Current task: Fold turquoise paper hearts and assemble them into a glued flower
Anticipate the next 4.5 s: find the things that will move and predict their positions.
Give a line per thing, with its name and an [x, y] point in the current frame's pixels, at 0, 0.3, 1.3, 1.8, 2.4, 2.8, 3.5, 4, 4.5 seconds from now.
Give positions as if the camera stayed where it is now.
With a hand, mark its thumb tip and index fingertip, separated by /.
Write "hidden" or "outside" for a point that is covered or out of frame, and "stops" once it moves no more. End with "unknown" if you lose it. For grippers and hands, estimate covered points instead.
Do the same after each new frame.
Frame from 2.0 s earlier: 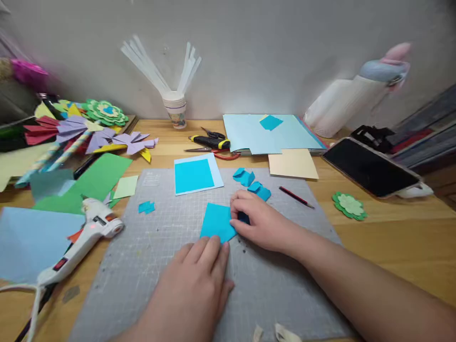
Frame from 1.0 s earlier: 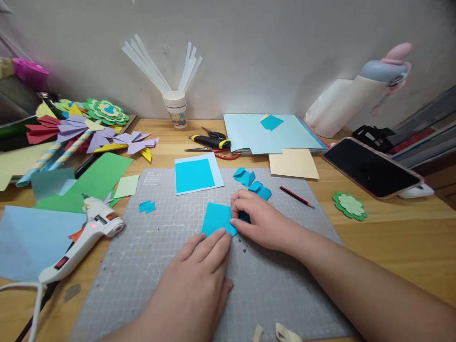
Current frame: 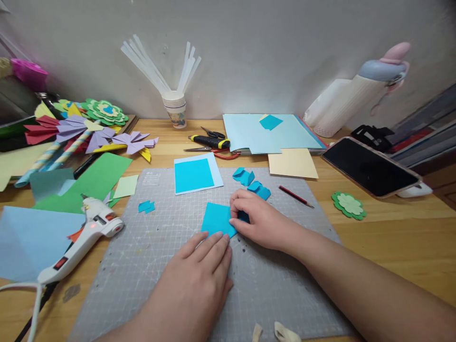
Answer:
left hand: [235, 273]/[236, 251] [227, 275]/[233, 264] [224, 273]/[231, 264] [230, 277]/[235, 266] [235, 283]/[230, 277] [230, 284]/[226, 279] [230, 283]/[226, 280] [231, 287]/[228, 277] [218, 252]/[219, 253]
right hand: [233, 219]/[236, 223] [233, 219]/[236, 224] [233, 219]/[235, 223] [233, 218]/[236, 223] [235, 217]/[232, 217] [263, 276]/[229, 238] [272, 237]/[246, 222] [247, 234]/[229, 229] [242, 227]/[230, 230]

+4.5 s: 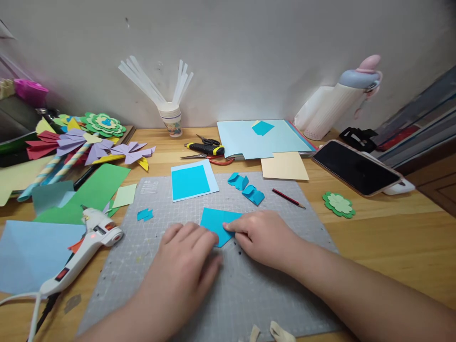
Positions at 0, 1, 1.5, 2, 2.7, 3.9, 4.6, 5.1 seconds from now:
turquoise folded paper sheet: [219, 225] [212, 227] [210, 236] [209, 234] [208, 234] [209, 234] [205, 234] [204, 234]
left hand: [215, 255]/[216, 257] [211, 247]/[222, 251] [205, 268]/[207, 275] [211, 240]/[200, 244] [207, 241]/[195, 246] [206, 240]/[208, 244] [200, 287]/[222, 260] [205, 283]/[216, 263]
right hand: [238, 230]/[227, 234] [232, 235]/[225, 246] [232, 247]/[225, 261] [233, 246]/[225, 260] [231, 253]/[222, 262] [232, 254]/[229, 261] [231, 250]/[229, 261] [230, 250]/[225, 258]

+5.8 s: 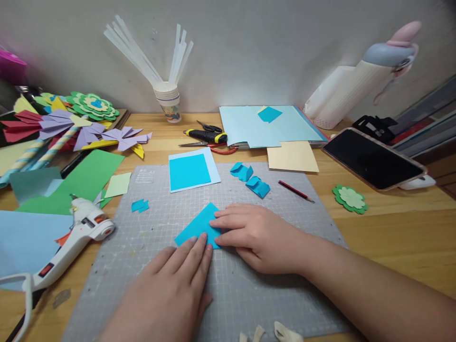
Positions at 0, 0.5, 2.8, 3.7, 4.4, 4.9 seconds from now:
turquoise folded paper sheet: [202, 229] [201, 229] [201, 231] [210, 228] [217, 231] [217, 243]
left hand: [207, 284]/[216, 249] [207, 283]/[217, 249] [189, 253]/[179, 273] [214, 243]/[205, 230] [212, 230]/[205, 231] [210, 231]/[204, 239]
right hand: [231, 243]/[220, 250] [231, 245]/[219, 249] [229, 243]/[215, 251] [239, 213]/[234, 199] [223, 224]/[228, 234] [221, 231]/[227, 240]

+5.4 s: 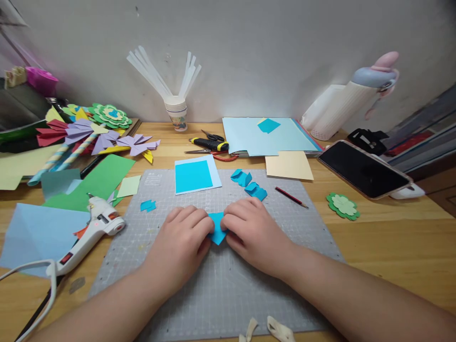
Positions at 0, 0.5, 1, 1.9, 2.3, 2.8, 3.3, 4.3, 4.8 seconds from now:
left hand: [202, 233]/[207, 240] [212, 239]/[210, 247] [210, 227]/[203, 238] [211, 229]/[204, 240] [209, 225]/[200, 237] [208, 225]/[199, 236] [208, 225]/[200, 235] [192, 222]/[210, 230] [195, 220]/[213, 228]
right hand: [230, 230]/[228, 235] [223, 238]/[226, 242] [223, 235]/[230, 235] [223, 229]/[230, 234] [224, 225]/[233, 232] [224, 223]/[233, 231] [224, 223]/[233, 231] [206, 263]/[198, 248] [220, 246]/[218, 241]

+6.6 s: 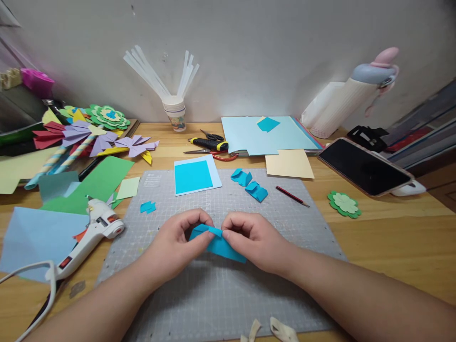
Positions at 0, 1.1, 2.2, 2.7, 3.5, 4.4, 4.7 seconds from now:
turquoise folded paper sheet: [217, 242] [219, 239] [221, 244] [217, 232] [216, 236] stops
left hand: [213, 232]/[210, 234] [216, 227]/[208, 236] [218, 234]/[209, 245] [210, 220]/[205, 223] [210, 223]/[207, 237] [218, 233]/[220, 233] [216, 229]/[216, 231]
right hand: [224, 235]/[229, 244] [219, 227]/[224, 238] [222, 240]/[229, 246] [228, 218]/[233, 230] [227, 225]/[231, 229] [227, 225]/[230, 232] [223, 229]/[226, 236]

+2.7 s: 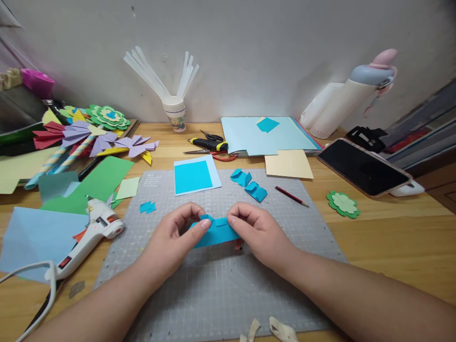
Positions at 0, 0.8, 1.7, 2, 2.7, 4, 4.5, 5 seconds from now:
turquoise folded paper sheet: [217, 232] [215, 236] [220, 237] [217, 235] [216, 238] [220, 247] [219, 251] [223, 242]
left hand: [210, 219]/[205, 223] [210, 223]/[207, 237] [217, 233]/[219, 233] [215, 229]/[215, 231] [216, 228]/[211, 237] [220, 238]/[213, 247] [221, 239]/[213, 248] [218, 235]/[207, 249]
right hand: [227, 217]/[232, 229] [226, 225]/[230, 229] [226, 225]/[229, 232] [223, 229]/[226, 236] [224, 231]/[229, 242] [223, 232]/[229, 245] [221, 235]/[230, 242] [221, 230]/[225, 235]

